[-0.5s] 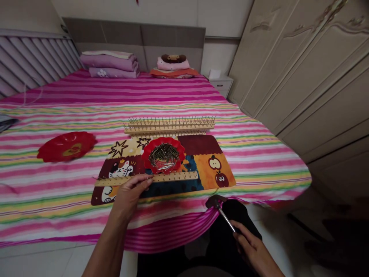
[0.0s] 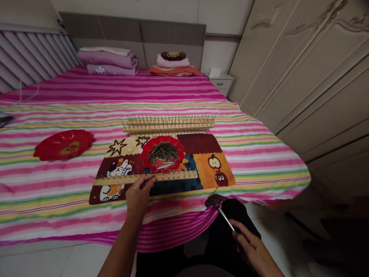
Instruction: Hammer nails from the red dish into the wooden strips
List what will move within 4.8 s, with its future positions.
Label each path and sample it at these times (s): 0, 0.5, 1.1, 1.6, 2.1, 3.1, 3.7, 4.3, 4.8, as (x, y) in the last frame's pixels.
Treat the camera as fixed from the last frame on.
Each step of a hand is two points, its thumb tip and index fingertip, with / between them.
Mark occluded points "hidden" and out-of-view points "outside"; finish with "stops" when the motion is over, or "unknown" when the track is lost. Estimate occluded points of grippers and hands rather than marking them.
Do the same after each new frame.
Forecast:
claw hammer: (225, 217) (219, 211) (176, 192) (227, 220) (225, 218) (224, 219) (222, 221) (166, 187) (221, 211)
left hand: (155, 178)/(153, 176) (156, 179)/(157, 179) (156, 181)/(160, 181) (156, 166)/(158, 166) (160, 165)/(162, 167) (147, 181)/(147, 178) (151, 180)/(151, 180) (150, 182)/(152, 184) (148, 173)/(150, 172)
right hand: (233, 229)/(226, 221) (228, 227)/(219, 214) (189, 206)/(179, 191) (237, 233)/(229, 223) (233, 231)/(226, 223) (233, 231)/(225, 222) (231, 236)/(223, 225) (176, 199)/(167, 187) (230, 226)/(221, 215)

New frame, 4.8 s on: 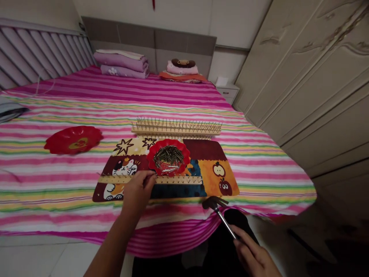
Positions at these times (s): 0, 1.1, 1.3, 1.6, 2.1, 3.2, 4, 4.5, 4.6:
claw hammer: (224, 221) (226, 226) (226, 226) (226, 226) (225, 226) (164, 192) (231, 222) stops
metal nail: hidden (150, 177) (145, 183) (146, 181) (148, 180) (148, 182) hidden hidden hidden
metal nail: hidden hidden hidden hidden hidden hidden hidden (166, 161) (154, 165)
left hand: (154, 175)/(156, 174) (147, 182)/(147, 174) (145, 186)/(143, 181) (148, 184)/(146, 180) (149, 182)/(148, 180) (149, 183)/(149, 187) (166, 167)/(167, 169) (167, 164)/(166, 164) (157, 166)/(154, 164)
right hand: (234, 238)/(224, 226) (236, 241)/(227, 231) (235, 241)/(228, 231) (235, 240)/(228, 231) (234, 240)/(228, 231) (175, 203)/(167, 193) (239, 237)/(232, 228) stops

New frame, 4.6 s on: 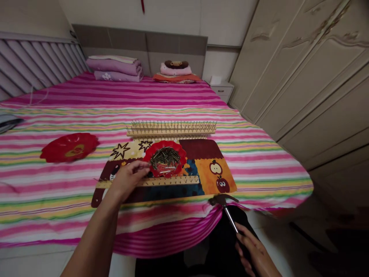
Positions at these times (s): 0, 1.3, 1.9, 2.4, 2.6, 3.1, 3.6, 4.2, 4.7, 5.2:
claw hammer: (230, 218) (179, 200) (178, 201) (205, 231) (214, 241) (230, 228) stops
wooden strip with nails: (149, 182) (149, 182) (149, 182) (149, 182) (165, 183) (185, 182) (191, 180) stops
metal nail: (149, 167) (140, 183) (140, 184) hidden hidden hidden hidden hidden hidden hidden
left hand: (152, 168)/(150, 166) (140, 185)/(140, 187) (137, 189)/(138, 186) (104, 190)/(103, 186) (119, 192)/(119, 188) (138, 180)/(138, 177) (169, 167)/(170, 170) (170, 165)/(168, 167) (178, 178)/(172, 172) (184, 182)/(182, 180)
right hand: (237, 231)/(231, 223) (186, 214)/(179, 205) (187, 218)/(180, 202) unknown

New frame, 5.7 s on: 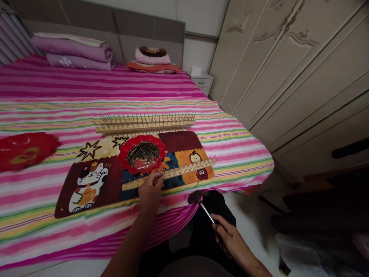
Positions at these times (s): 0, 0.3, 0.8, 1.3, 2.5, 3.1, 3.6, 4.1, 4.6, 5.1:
claw hammer: (207, 212) (200, 205) (183, 186) (208, 209) (207, 209) (206, 209) (205, 209) (176, 187) (209, 206) (210, 207)
metal nail: hidden hidden hidden hidden (145, 168) (156, 176) (158, 176) (158, 176) hidden hidden
left hand: (163, 175)/(162, 174) (163, 177)/(164, 176) (163, 178)/(165, 177) (146, 169)/(148, 167) (146, 170)/(145, 166) (156, 177)/(155, 177) (158, 179)/(158, 177) (158, 180)/(160, 178) (148, 175)/(150, 173) (150, 162)/(150, 163)
right hand: (212, 222)/(207, 215) (206, 217)/(200, 209) (190, 197)/(183, 186) (214, 221)/(209, 213) (212, 218)/(207, 212) (212, 218)/(207, 211) (211, 220)/(205, 211) (185, 198)/(178, 188) (215, 219)/(210, 210) (215, 217)/(211, 211)

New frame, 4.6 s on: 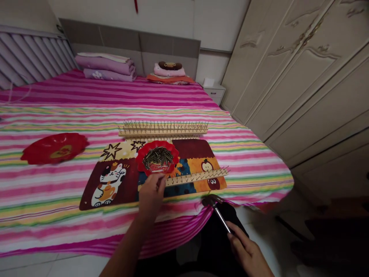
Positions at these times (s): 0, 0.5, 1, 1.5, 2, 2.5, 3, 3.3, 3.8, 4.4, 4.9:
claw hammer: (221, 219) (222, 219) (221, 219) (220, 221) (220, 220) (202, 203) (198, 201) (217, 221) stops
metal nail: hidden hidden (165, 161) (165, 180) (167, 180) (168, 181) (168, 181) hidden hidden hidden hidden
left hand: (164, 178)/(166, 177) (164, 166)/(164, 168) (165, 162)/(164, 160) (166, 182)/(165, 180) (166, 182)/(167, 181) (168, 184)/(170, 184) (168, 184)/(170, 185) (160, 180)/(162, 179) (155, 170)/(157, 171) (156, 169)/(158, 171) (157, 162)/(157, 165)
right hand: (229, 233)/(222, 223) (228, 231)/(222, 224) (228, 231)/(221, 224) (227, 233)/(221, 225) (227, 233)/(221, 225) (211, 219)/(204, 207) (207, 215)/(198, 200) (225, 235)/(218, 224) (226, 232)/(220, 224) stops

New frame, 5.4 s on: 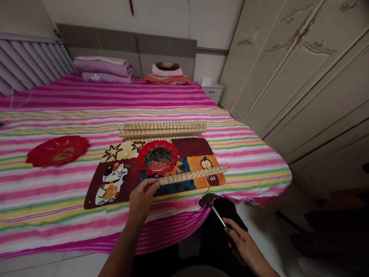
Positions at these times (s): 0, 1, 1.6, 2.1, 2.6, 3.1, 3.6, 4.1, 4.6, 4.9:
claw hammer: (218, 215) (198, 198) (202, 206) (217, 214) (218, 215) (216, 215) (216, 215) (216, 217) (180, 190) (183, 195)
metal nail: hidden hidden hidden hidden (154, 159) (152, 183) (156, 180) (159, 181) stops
left hand: (159, 182)/(157, 182) (162, 183)/(164, 182) (161, 185)/(162, 183) (153, 168)/(154, 168) (151, 163)/(155, 161) (153, 184)/(153, 181) (157, 181)/(156, 179) (159, 182)/(160, 180) (158, 184)/(162, 183) (158, 184)/(161, 183)
right hand: (225, 225)/(219, 218) (207, 211)/(199, 199) (212, 220)/(203, 207) (224, 224)/(219, 218) (223, 225)/(218, 218) (223, 225)/(218, 218) (222, 225)/(217, 218) (221, 228)/(216, 221) (187, 203)/(179, 191) (191, 207)/(183, 194)

